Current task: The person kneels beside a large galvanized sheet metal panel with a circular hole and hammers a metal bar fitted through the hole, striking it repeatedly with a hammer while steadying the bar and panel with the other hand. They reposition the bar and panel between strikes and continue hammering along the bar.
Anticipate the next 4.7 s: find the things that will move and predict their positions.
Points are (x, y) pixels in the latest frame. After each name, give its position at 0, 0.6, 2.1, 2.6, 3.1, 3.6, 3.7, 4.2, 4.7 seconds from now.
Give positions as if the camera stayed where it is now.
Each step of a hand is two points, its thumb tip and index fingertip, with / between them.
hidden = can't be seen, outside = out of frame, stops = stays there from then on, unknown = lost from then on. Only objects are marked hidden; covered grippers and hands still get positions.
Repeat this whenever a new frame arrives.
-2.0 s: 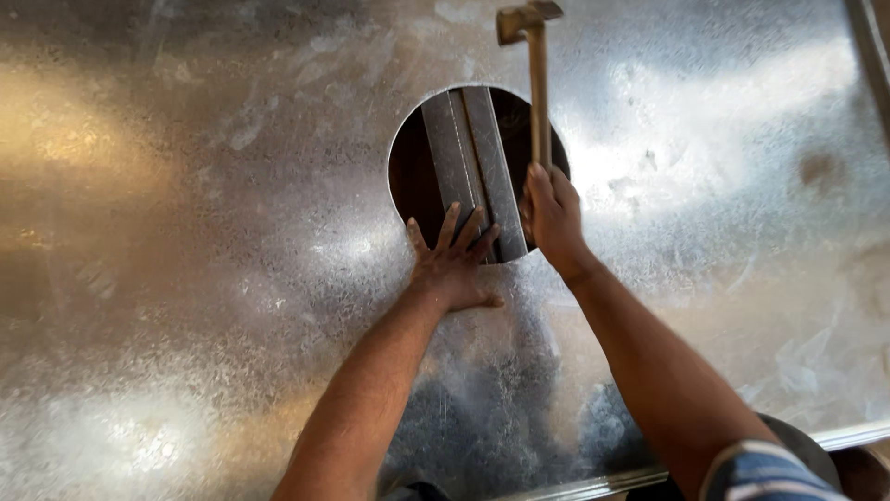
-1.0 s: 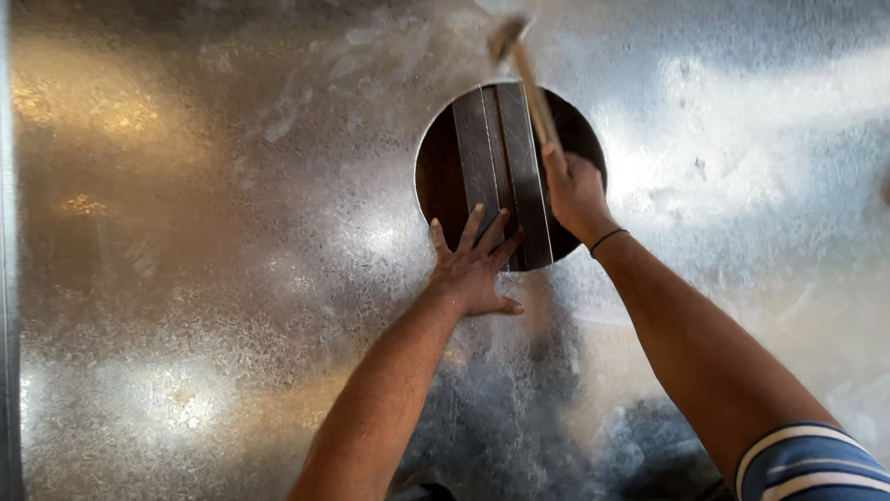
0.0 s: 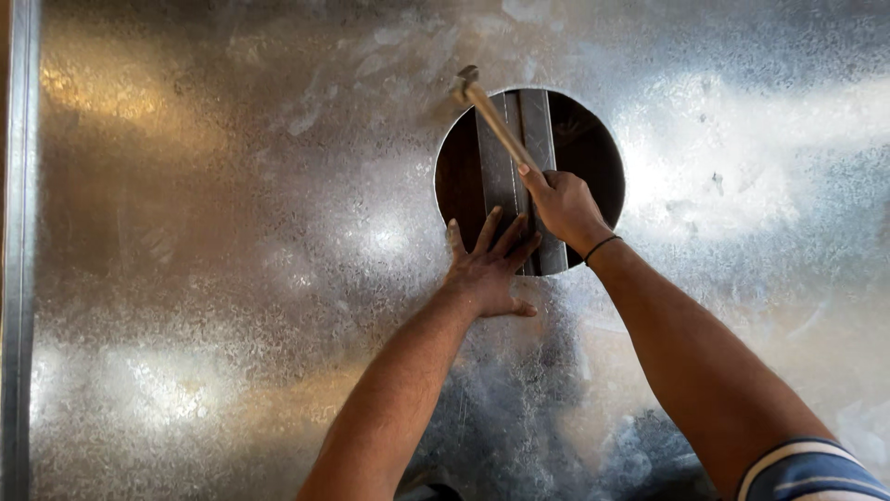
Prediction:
wooden-handled hammer: (506, 139) (685, 274) (579, 356) (577, 361) (531, 286) (531, 282) (548, 275) (566, 287) (575, 271)
left hand: (532, 319)/(537, 239) (534, 320)/(533, 230) (531, 325)/(528, 228) (534, 291)/(523, 229) (501, 267)/(498, 226) (495, 264)/(498, 227) (500, 268)/(497, 230) stops
right hand: (524, 169)/(539, 213) (668, 323)/(647, 351) (565, 401)/(564, 420) (563, 391)/(558, 406) (525, 280)/(510, 304) (523, 270)/(511, 285) (528, 272)/(521, 293) (549, 290)/(539, 306) (556, 280)/(553, 302)

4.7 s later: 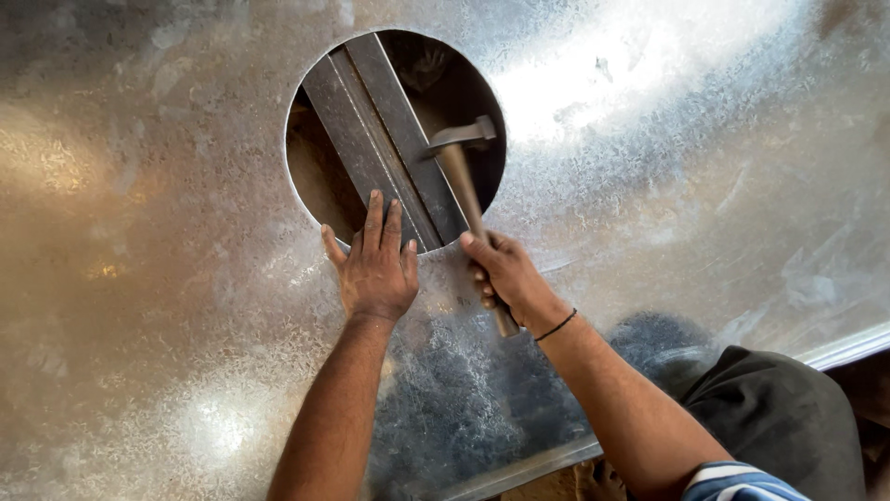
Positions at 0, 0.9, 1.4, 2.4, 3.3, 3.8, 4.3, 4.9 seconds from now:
wooden-handled hammer: (474, 224) (493, 193) (538, 261) (519, 315) (407, 267) (395, 266) (499, 278) (488, 325)
left hand: (410, 243)/(392, 203) (408, 242)/(391, 202) (413, 242)/(398, 203) (390, 230)/(375, 199) (318, 235)/(279, 219) (312, 230)/(270, 216) (372, 219)/(329, 189) (405, 220)/(372, 208)
right hand: (456, 242)/(465, 264) (491, 207)/(495, 228) (526, 269)/(532, 286) (499, 337)/(509, 339) (387, 251)/(386, 208) (376, 234)/(373, 197) (475, 290)/(487, 261) (472, 355)/(483, 303)

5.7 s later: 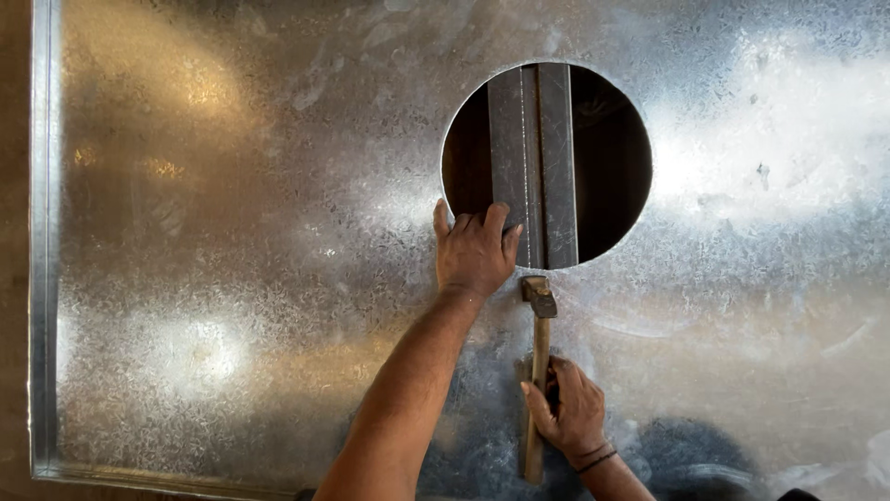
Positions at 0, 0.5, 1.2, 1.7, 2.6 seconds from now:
wooden-handled hammer: (538, 373) (551, 371) (547, 356) (540, 386) (500, 468)
left hand: (513, 230)/(500, 214) (520, 222)/(510, 210) (502, 327)/(482, 235) (458, 326)/(442, 259) (415, 351)/(395, 277)
right hand: (527, 381)/(546, 362) (541, 370)/(557, 363) (522, 363)/(551, 357) (514, 417)/(532, 410) outside/(530, 495)

